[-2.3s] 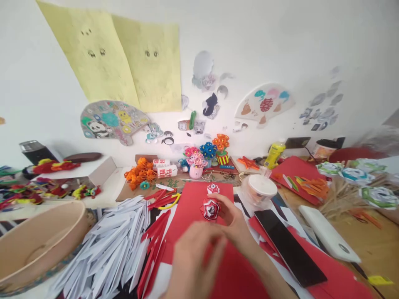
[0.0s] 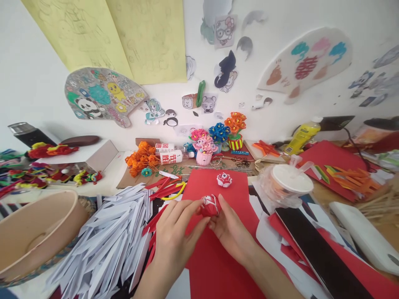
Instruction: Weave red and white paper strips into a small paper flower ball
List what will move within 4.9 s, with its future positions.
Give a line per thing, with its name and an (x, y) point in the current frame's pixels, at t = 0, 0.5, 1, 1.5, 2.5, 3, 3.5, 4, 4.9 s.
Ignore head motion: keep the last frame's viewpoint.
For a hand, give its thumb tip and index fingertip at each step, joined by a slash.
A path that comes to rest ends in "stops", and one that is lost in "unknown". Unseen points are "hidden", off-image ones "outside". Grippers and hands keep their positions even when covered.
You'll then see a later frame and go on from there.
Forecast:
left hand: (204, 215)/(206, 206) (198, 212)/(201, 211) (201, 214)/(202, 218) (197, 216)/(204, 216) (201, 217)/(204, 218) (202, 215)/(202, 217) (200, 218)/(203, 224) (204, 220)/(211, 217) (202, 225)/(213, 218)
right hand: (217, 195)/(206, 204) (211, 203)/(200, 205) (210, 203)/(203, 214) (210, 203)/(204, 214) (218, 199)/(207, 205) (215, 209)/(203, 203) (214, 208)/(201, 206) (216, 204)/(203, 201) (222, 205)/(206, 202)

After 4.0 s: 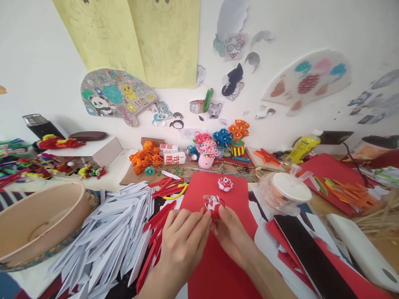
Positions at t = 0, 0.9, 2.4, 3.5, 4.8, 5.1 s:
left hand: (206, 219)/(214, 216) (205, 223)/(216, 217) (210, 222)/(206, 224) (204, 220)/(212, 219) (209, 221)/(213, 214) (207, 224)/(212, 214)
right hand: (219, 204)/(206, 201) (225, 205)/(209, 202) (219, 200)/(203, 204) (217, 207)/(208, 191) (222, 201)/(207, 192) (222, 206)/(205, 195)

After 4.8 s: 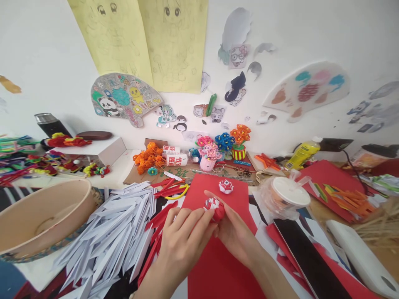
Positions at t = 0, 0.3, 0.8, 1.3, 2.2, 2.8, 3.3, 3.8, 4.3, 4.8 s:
left hand: (211, 220)/(215, 213) (209, 222)/(215, 213) (204, 214)/(208, 216) (202, 214)/(206, 220) (208, 220)/(215, 223) (200, 218)/(207, 214) (202, 224)/(207, 219) (206, 224)/(214, 214) (204, 212)/(207, 211) (206, 213)/(209, 217)
right hand: (224, 201)/(209, 193) (224, 206)/(208, 196) (224, 205)/(212, 202) (218, 205)/(213, 211) (224, 206)/(221, 211) (225, 204)/(214, 208) (220, 207)/(214, 207) (224, 204)/(217, 205) (227, 200)/(213, 196) (221, 206)/(211, 195)

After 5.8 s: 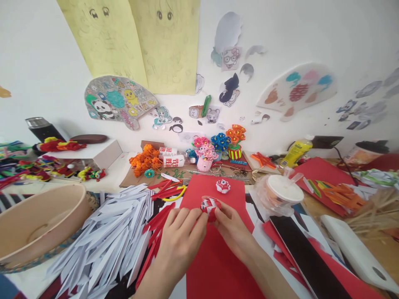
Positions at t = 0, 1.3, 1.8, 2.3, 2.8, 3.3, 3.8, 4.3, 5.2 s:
left hand: (202, 219)/(208, 219) (201, 217)/(207, 220) (206, 225)/(211, 220) (208, 222)/(211, 230) (214, 219)/(204, 204) (207, 217)/(200, 203) (205, 228)/(210, 223) (205, 232)/(211, 222) (203, 217)/(206, 221)
right hand: (214, 208)/(208, 204) (214, 209)/(208, 209) (218, 206)/(214, 209) (217, 206)/(208, 207) (223, 202)/(203, 207) (221, 207)/(204, 204) (226, 211)/(205, 200) (226, 214)/(207, 200) (224, 215)/(205, 199)

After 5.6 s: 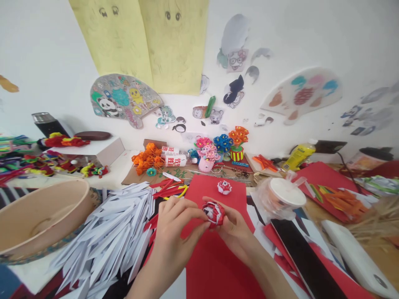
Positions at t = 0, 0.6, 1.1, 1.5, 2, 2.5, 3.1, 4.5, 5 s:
left hand: (206, 217)/(207, 221) (200, 220)/(206, 221) (201, 225)/(208, 221) (203, 219)/(209, 219) (199, 223)/(207, 219) (201, 222)/(209, 219) (205, 222)/(208, 224) (211, 224)/(215, 228) (207, 220)/(206, 241)

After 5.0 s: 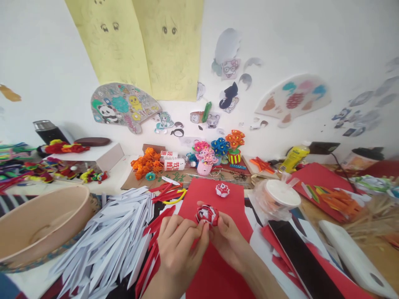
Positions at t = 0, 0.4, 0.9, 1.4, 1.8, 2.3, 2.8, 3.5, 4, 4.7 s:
left hand: (204, 222)/(204, 242) (199, 216)/(202, 221) (199, 219)/(203, 222) (198, 217)/(202, 223) (202, 222)/(209, 222) (201, 219)/(207, 220) (199, 219)/(204, 218) (201, 220)/(205, 222) (198, 217)/(202, 219) (201, 222)/(207, 220)
right hand: (219, 217)/(204, 207) (222, 215)/(203, 208) (219, 213)/(201, 206) (216, 212)/(203, 204) (219, 209)/(206, 201) (218, 211)/(204, 203) (217, 218)/(208, 199) (211, 221)/(208, 199) (208, 222)/(211, 200) (211, 222)/(217, 202)

